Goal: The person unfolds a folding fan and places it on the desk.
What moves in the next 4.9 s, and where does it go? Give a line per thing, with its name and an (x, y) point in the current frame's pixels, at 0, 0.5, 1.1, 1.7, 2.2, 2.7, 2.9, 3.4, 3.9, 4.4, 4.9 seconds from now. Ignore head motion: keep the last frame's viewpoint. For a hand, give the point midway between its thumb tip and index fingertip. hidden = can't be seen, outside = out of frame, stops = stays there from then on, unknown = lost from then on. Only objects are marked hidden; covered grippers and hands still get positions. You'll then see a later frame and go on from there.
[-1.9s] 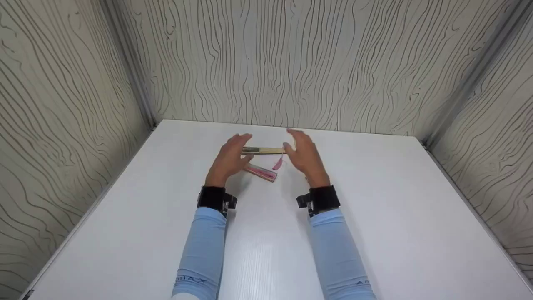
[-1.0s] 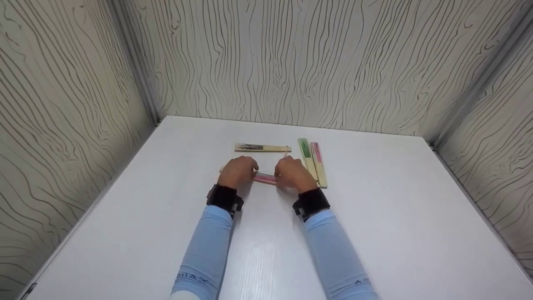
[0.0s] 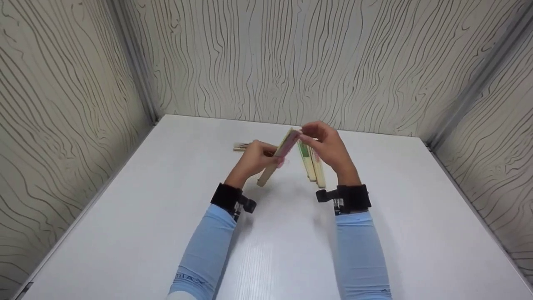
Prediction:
pink and white folding fan: (279, 156) (287, 154) (296, 140) (293, 138) (291, 132) (286, 121) (283, 115) (276, 115) (228, 112) (198, 128) (198, 136)
left hand: (289, 164) (297, 156) (301, 158) (296, 157) (291, 155) (278, 147) (273, 143) (263, 142) (212, 128) (181, 133) (182, 144)
right hand: (306, 142) (298, 164) (303, 152) (301, 151) (306, 150) (312, 144) (314, 142) (309, 142) (266, 159) (222, 169) (222, 175)

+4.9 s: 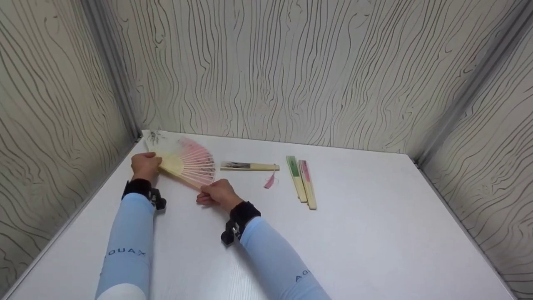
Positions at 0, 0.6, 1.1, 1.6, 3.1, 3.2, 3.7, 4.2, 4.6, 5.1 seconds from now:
floral folding fan with pink tassel: (250, 167) (250, 167) (250, 167) (250, 167) (250, 167) (249, 168) (259, 191) (261, 196) (261, 195) (268, 190)
left hand: (164, 164) (171, 167) (172, 167) (170, 166) (258, 183) (257, 185) (261, 197) (249, 198) (261, 201) (271, 202)
right hand: (208, 198) (205, 200) (203, 201) (200, 202) (269, 180) (268, 186) (279, 204) (280, 192) (275, 204) (277, 202)

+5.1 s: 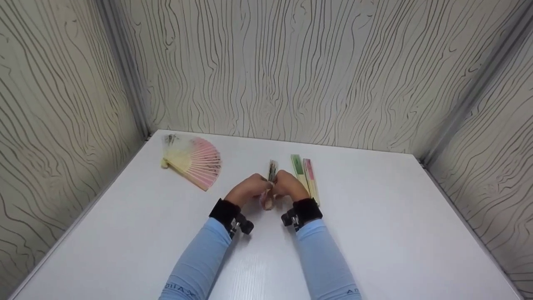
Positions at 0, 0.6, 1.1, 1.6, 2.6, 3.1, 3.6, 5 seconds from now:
floral folding fan with pink tassel: (271, 183) (268, 175) (269, 159) (279, 148) (283, 149) (285, 150) (283, 147) (263, 115)
left hand: (275, 198) (275, 184) (276, 167) (287, 161) (286, 164) (286, 165) (281, 164) (247, 148)
right hand: (281, 199) (277, 184) (276, 171) (288, 158) (292, 160) (295, 161) (297, 161) (300, 150)

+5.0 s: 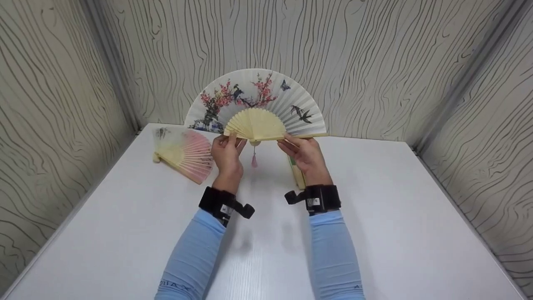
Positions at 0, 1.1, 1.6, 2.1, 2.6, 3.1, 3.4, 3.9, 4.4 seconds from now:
floral folding fan with pink tassel: (256, 106) (234, 119) (245, 142) (250, 151) (249, 156) stops
left hand: (240, 139) (212, 124) (226, 138) (234, 150) (241, 161) (241, 162) (240, 162) (240, 161) (251, 149)
right hand: (294, 140) (276, 184) (268, 193) (271, 198) (266, 202) (271, 203) (265, 203) (260, 202) (265, 187)

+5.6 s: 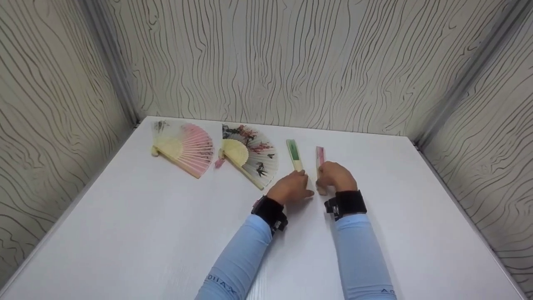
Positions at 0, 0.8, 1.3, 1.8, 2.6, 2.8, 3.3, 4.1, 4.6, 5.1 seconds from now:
green folding fan: (297, 162) (310, 171) (310, 172) (310, 171) (310, 169) (304, 161) (286, 151) (279, 147) (284, 142) (285, 142)
pink folding fan with bamboo handle: (321, 169) (395, 184) (397, 189) stops
left hand: (315, 197) (324, 201) (317, 168) (319, 188) (320, 190) (312, 173) (296, 162) (288, 156) stops
right hand: (329, 190) (403, 202) (339, 150) (323, 184) (321, 186) (313, 180) (290, 176) (289, 157) (292, 152) (291, 151)

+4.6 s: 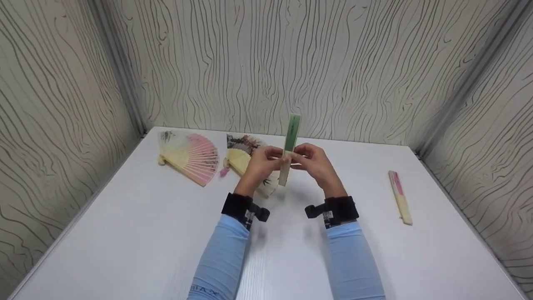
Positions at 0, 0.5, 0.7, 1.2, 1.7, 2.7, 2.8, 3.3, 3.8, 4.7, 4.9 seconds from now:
green folding fan: (288, 151) (288, 151) (289, 151) (289, 152) (288, 150) (287, 145) (287, 145) (287, 143) (285, 137) (276, 122) (272, 121)
left hand: (293, 162) (294, 163) (294, 163) (293, 164) (291, 165) (284, 161) (283, 160) (281, 159) (275, 156) (257, 149) (252, 149)
right hand: (295, 160) (295, 160) (295, 160) (296, 162) (297, 163) (302, 160) (302, 160) (306, 157) (311, 154) (319, 150) (322, 151)

